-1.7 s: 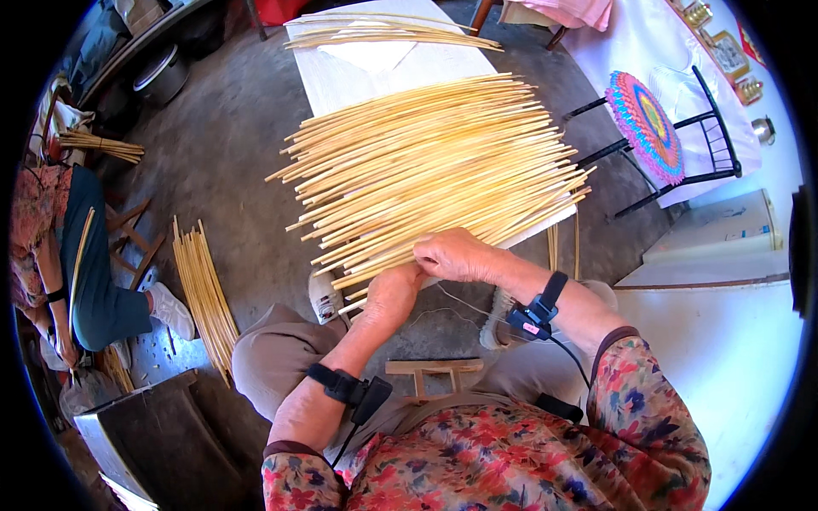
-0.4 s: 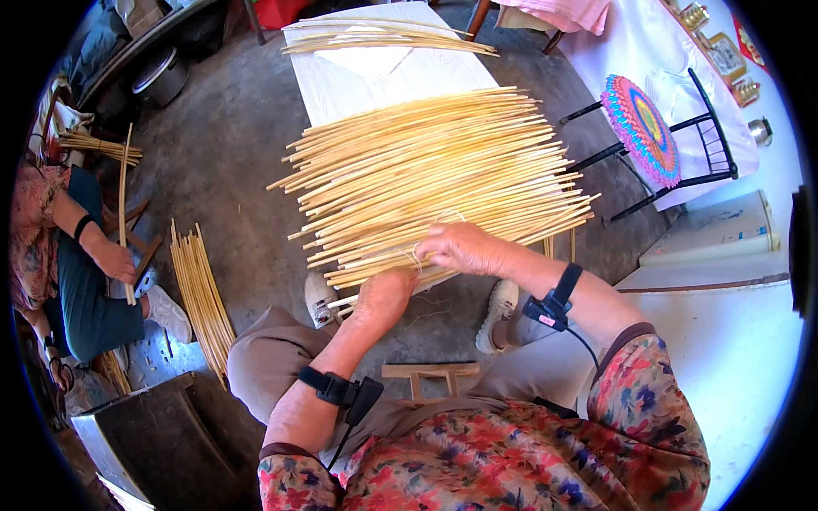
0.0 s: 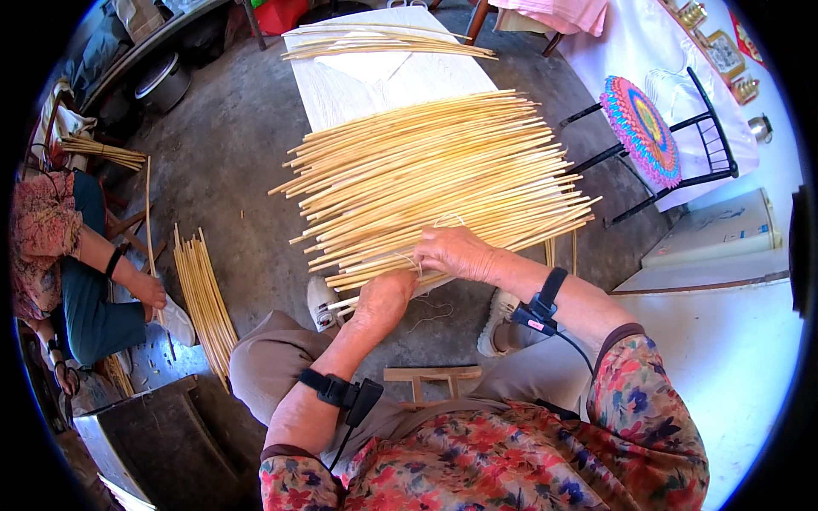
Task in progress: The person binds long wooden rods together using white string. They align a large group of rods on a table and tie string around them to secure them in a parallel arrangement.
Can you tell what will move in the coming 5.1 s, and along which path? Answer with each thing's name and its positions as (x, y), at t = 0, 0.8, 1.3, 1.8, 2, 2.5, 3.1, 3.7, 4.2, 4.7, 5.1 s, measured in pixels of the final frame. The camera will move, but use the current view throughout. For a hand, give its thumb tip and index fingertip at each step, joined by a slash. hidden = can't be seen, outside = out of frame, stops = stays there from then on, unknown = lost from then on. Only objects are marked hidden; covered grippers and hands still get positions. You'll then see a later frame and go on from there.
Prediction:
white string: (421, 263) (458, 184) (442, 208) (459, 210) (458, 210) (447, 195) (447, 195) (467, 211) (487, 310) (499, 335) (508, 394)
bunch of long wooden rods: (454, 252) (456, 256) (453, 255) (456, 252) (456, 252) (458, 253) (459, 256) (458, 257) (469, 249) (475, 243) (476, 245)
left hand: (415, 283)/(411, 281) (418, 285)/(412, 283) (414, 283)/(409, 284) (416, 283)/(410, 282) (415, 283)/(409, 284) (415, 282)/(409, 283) (408, 293)/(409, 289) (396, 288)/(398, 282) (390, 283)/(394, 277) (392, 274)/(394, 269) (396, 271)/(395, 266)
right hand: (425, 265)/(423, 259) (438, 250)/(427, 242) (449, 175)/(449, 178) (429, 272)/(420, 263) (427, 269)/(427, 266) (456, 159)/(458, 164) (452, 184)/(452, 190) (467, 225)/(465, 221) (488, 363)/(492, 358) (501, 414)/(501, 402) (573, 378)/(564, 359)

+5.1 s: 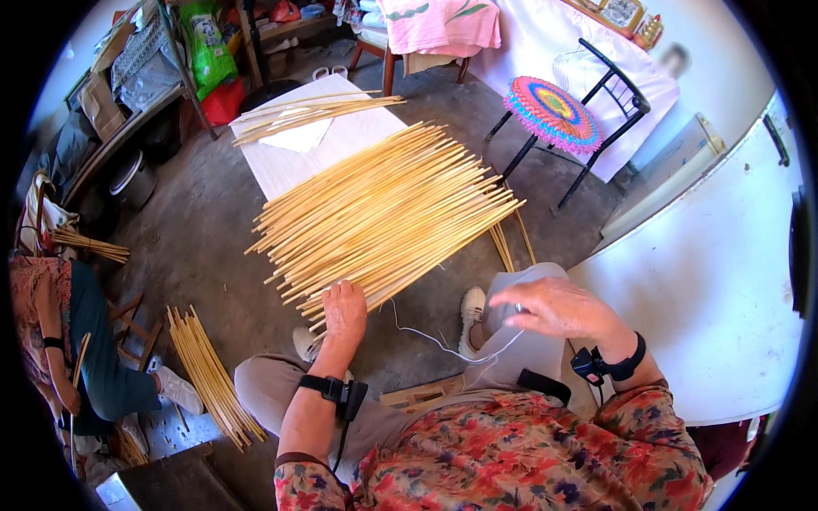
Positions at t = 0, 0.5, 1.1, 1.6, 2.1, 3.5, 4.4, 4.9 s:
white string: (458, 354) (420, 344) (429, 344) (421, 343) (418, 333) (401, 332) (410, 347) (410, 349)
bunch of long wooden rods: (415, 258) (414, 260) (415, 263) (415, 264) (413, 264) (400, 266) (409, 267) (409, 268)
left hand: (355, 298)/(354, 294) (352, 300)/(352, 296) (355, 309)/(354, 304) (352, 312)/(352, 306) (348, 313)/(348, 307) (353, 317)/(353, 305) (356, 314)/(356, 301) (351, 319)/(354, 299)
right hand: (511, 323)/(497, 310) (413, 306)/(408, 308) (392, 304)/(391, 307) (387, 302)/(384, 303) (414, 265)/(416, 263) (397, 270)/(397, 269) (389, 309)/(386, 305) (391, 317)/(385, 305)

